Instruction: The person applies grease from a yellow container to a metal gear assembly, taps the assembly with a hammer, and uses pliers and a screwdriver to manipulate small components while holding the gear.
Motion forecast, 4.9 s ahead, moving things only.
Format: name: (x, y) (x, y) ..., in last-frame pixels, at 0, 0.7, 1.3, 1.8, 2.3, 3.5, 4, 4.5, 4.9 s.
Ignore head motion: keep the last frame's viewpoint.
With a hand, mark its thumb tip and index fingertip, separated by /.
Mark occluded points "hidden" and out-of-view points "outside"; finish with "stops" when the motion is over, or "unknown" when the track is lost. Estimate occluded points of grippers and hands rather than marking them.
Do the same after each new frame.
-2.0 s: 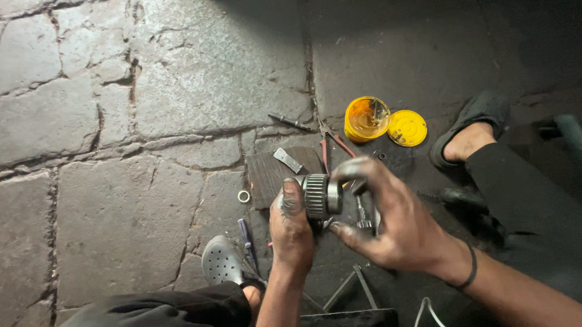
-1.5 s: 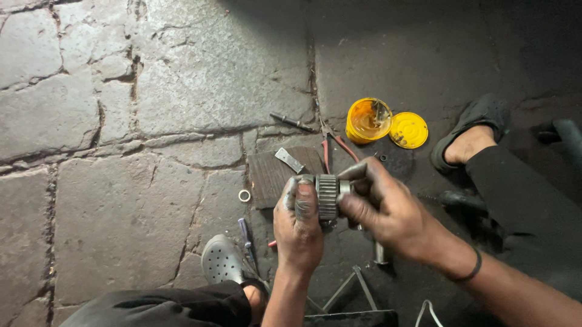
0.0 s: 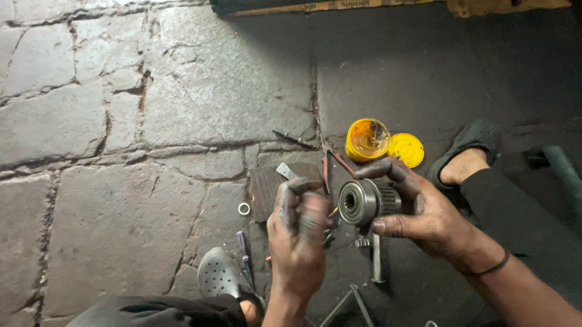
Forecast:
metal gear assembly with bearings: (371, 202) (371, 205) (362, 214) (381, 212) (443, 233) (334, 202) (333, 189) (290, 204) (254, 194)
left hand: (316, 199)/(323, 193) (322, 190)/(321, 191) (329, 195)/(328, 192) (338, 184)/(342, 197) (443, 234)/(417, 212) (301, 176)/(315, 197) (292, 166)/(324, 187) (269, 167)/(304, 183) (231, 166)/(269, 167)
right hand: (375, 227)/(359, 177) (379, 231)/(359, 185) (359, 248)/(350, 195) (375, 246)/(370, 189) (428, 267)/(428, 204) (332, 227)/(325, 183) (325, 220)/(332, 167) (352, 158)/(361, 130) (383, 161)/(383, 134)

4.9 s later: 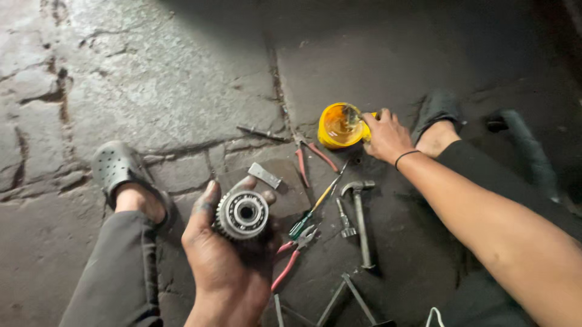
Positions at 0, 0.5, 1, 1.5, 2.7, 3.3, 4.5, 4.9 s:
metal gear assembly with bearings: (243, 216) (240, 218) (290, 208) (300, 209) (279, 198) (279, 190) (271, 192) (285, 189)
left hand: (210, 188)/(254, 181) (207, 191)/(248, 183) (260, 174)/(294, 195) (271, 172)/(309, 193) (250, 169)/(277, 186) (250, 170)/(273, 166) (241, 168)/(265, 180) (253, 157)/(285, 178)
right hand: (367, 145)/(364, 116) (369, 139)/(361, 122) (365, 215)/(351, 170) (343, 249)/(318, 186) (339, 220)/(313, 176) (314, 269)/(280, 177) (364, 125)/(360, 113) (370, 185)/(348, 153)

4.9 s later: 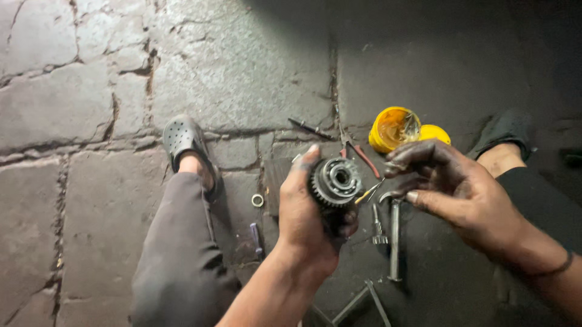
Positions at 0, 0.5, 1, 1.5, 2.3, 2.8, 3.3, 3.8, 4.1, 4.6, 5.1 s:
metal gear assembly with bearings: (335, 184) (341, 190) (332, 184) (325, 183) (337, 194) (339, 198) (338, 195) (328, 189) (327, 183) (319, 175) (317, 180)
left hand: (309, 150)/(336, 174) (316, 153)/(343, 184) (307, 150)/(335, 169) (301, 151)/(334, 168) (316, 154)/(344, 190) (318, 156)/(347, 192) (318, 153)/(347, 187) (306, 151)/(331, 182) (303, 153)/(327, 170) (297, 145)/(314, 150) (290, 151)/(311, 168)
right hand: (417, 196)/(399, 162) (384, 208)/(372, 177) (376, 206)/(357, 161) (385, 212)/(371, 171) (399, 223)/(353, 170) (395, 218)/(348, 171) (393, 212)/(352, 174) (401, 217)/(363, 181) (418, 225)/(353, 162) (382, 262)/(340, 158) (367, 244)/(336, 163)

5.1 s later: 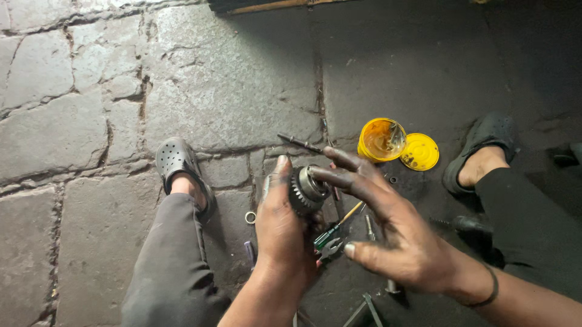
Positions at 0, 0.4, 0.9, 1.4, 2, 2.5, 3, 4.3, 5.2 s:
metal gear assembly with bearings: (307, 190) (308, 190) (309, 189) (295, 184) (297, 186) (312, 192) (310, 188) (304, 189) (303, 193)
left hand: (280, 163)/(301, 179) (285, 165)/(306, 178) (285, 161)/(308, 181) (268, 160)/(292, 177) (270, 160)/(296, 183) (291, 163)/(313, 175) (295, 163)/(328, 167) (300, 168)/(301, 168) (275, 165)/(311, 187)
right hand: (352, 250)/(321, 173) (348, 228)/(331, 178) (374, 193)/(361, 168) (419, 165)/(407, 143) (408, 160)/(402, 144) (371, 224)/(350, 168) (352, 234)/(331, 171) (357, 217)/(336, 176) (357, 224)/(327, 182)

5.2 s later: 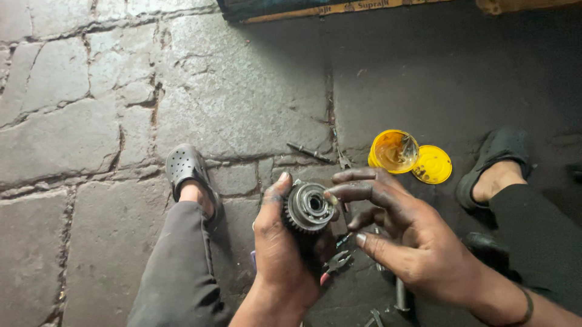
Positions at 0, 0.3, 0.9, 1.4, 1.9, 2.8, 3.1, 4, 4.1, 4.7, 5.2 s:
metal gear assembly with bearings: (307, 208) (304, 203) (295, 195) (295, 194) (302, 189) (300, 195) (310, 211) (309, 213) (304, 215) (295, 205) (286, 209)
left hand: (280, 178)/(315, 202) (275, 176)/(306, 191) (264, 175)/(299, 183) (263, 173)/(294, 183) (277, 173)/(294, 171) (298, 185)/(291, 173) (281, 175)/(308, 184) (288, 177)/(318, 195) (286, 175)/(312, 199) (273, 175)/(292, 187) (262, 179)/(281, 186)
right hand: (363, 242)/(333, 198) (354, 241)/(327, 190) (340, 256)/(319, 186) (350, 238)/(332, 188) (347, 244)/(329, 179) (378, 219)/(352, 169) (353, 260)/(333, 199) (349, 264)/(316, 227) (359, 254)/(322, 228) (349, 258)/(324, 214) (435, 168)/(420, 148)

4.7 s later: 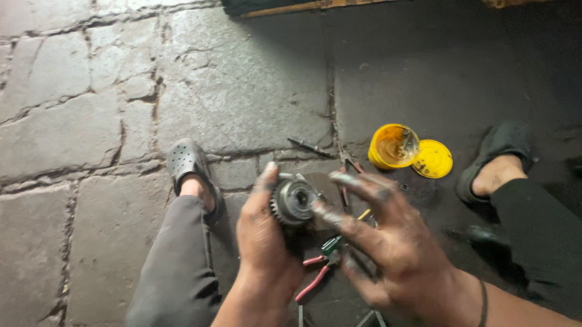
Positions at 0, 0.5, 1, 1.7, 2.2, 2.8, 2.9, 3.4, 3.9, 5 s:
metal gear assembly with bearings: (293, 203) (284, 207) (297, 203) (319, 205) (319, 206) (312, 202) (312, 201) (299, 196) (317, 208) (319, 212)
left hand: (271, 172)/(290, 184) (259, 176)/(279, 183) (272, 173)/(294, 187) (296, 172)/(316, 192) (295, 175)/(309, 185) (281, 175)/(304, 179) (282, 174)/(307, 182) (279, 172)/(287, 174) (289, 175)/(311, 186) (297, 176)/(321, 198)
right hand: (347, 255)/(322, 212) (435, 164)/(420, 143) (409, 163)/(404, 152) (373, 242)/(348, 214) (365, 242)/(345, 206) (347, 243)/(330, 183) (350, 238)/(337, 176) (346, 260)/(328, 194) (360, 238)/(343, 192) (368, 235)/(334, 198)

